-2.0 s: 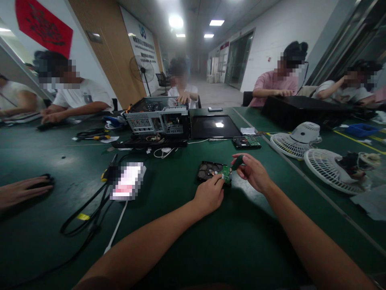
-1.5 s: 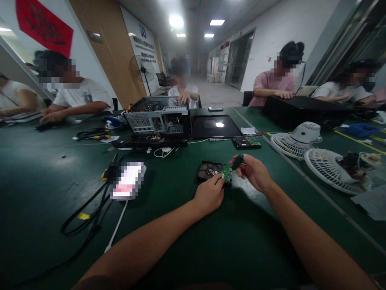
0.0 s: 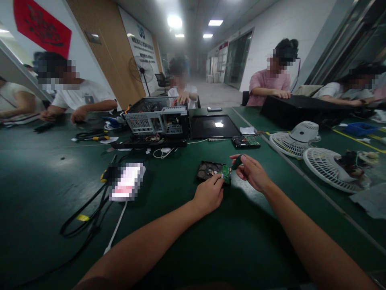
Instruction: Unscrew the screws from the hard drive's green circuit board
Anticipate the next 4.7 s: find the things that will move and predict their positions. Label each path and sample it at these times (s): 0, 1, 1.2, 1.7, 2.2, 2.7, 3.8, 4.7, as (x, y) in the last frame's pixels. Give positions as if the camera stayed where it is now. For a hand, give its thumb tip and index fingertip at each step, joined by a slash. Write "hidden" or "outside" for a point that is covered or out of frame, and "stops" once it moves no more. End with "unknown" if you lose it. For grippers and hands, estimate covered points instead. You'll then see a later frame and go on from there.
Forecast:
right hand: (241, 157)/(233, 157) (245, 154)/(235, 155) (242, 156)/(235, 155) (242, 156)/(236, 156) (243, 154)/(235, 157) (242, 156)/(235, 159) (241, 156)/(235, 158) (234, 163)/(234, 158)

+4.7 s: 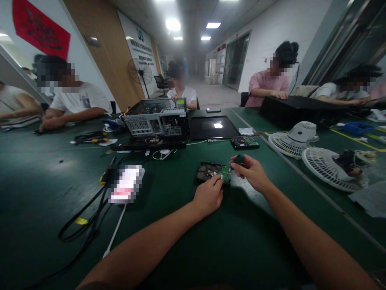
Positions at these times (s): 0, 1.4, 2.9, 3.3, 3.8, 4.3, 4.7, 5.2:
hard drive with green circuit board: (214, 173) (213, 174) (220, 175) (220, 175) (221, 177) (223, 177) (221, 177) (224, 183)
green-handled screwdriver: (237, 161) (247, 166) (244, 174) (240, 182) (241, 183) (235, 187) (236, 170) (226, 173)
left hand: (221, 190)/(226, 180) (222, 192)/(227, 179) (229, 194)/(216, 169) (229, 197)/(213, 168) (229, 197)/(214, 172) (228, 199)/(211, 166) (224, 196)/(216, 172) (227, 202)/(223, 176)
right hand: (233, 164)/(233, 159) (244, 167)/(244, 167) (239, 181)/(238, 181) (238, 192)/(236, 190) (240, 194)/(236, 190) (234, 200)/(231, 196) (230, 174)/(230, 174) (228, 173)/(224, 172)

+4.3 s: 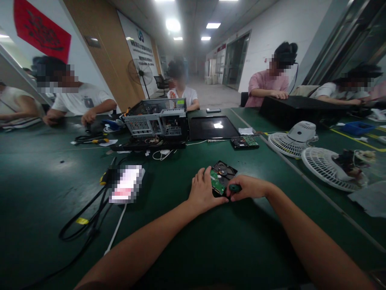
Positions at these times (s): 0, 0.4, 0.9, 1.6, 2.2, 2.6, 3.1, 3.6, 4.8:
hard drive with green circuit board: (222, 177) (220, 177) (224, 184) (224, 184) (228, 182) stops
green-handled screwdriver: (234, 188) (235, 171) (225, 173) (226, 174) (243, 160) (242, 158) (236, 161) (235, 161) (233, 160)
left hand: (227, 199)/(211, 167) (224, 196)/(215, 172) (227, 202)/(222, 176) (227, 202)/(220, 174) (228, 201)/(221, 177) stops
right hand: (233, 200)/(230, 196) (230, 174)/(230, 174) (227, 174)/(224, 173) (227, 173)/(225, 173) (241, 160)/(240, 154) (238, 160)/(246, 146) (232, 164)/(237, 151) stops

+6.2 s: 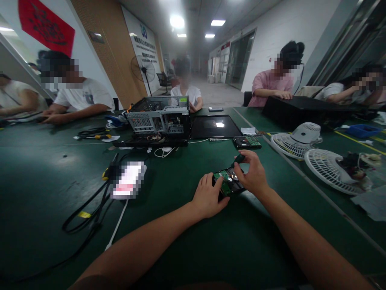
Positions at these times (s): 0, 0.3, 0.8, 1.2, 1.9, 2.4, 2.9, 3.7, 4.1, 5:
left hand: (228, 199)/(224, 177) (228, 199)/(224, 177) (228, 199)/(224, 177) (228, 199)/(224, 177) (228, 198)/(224, 177) (228, 198)/(224, 177) (228, 198)/(224, 177) (221, 187)/(223, 178) (225, 190)/(225, 179) (225, 189)/(224, 179)

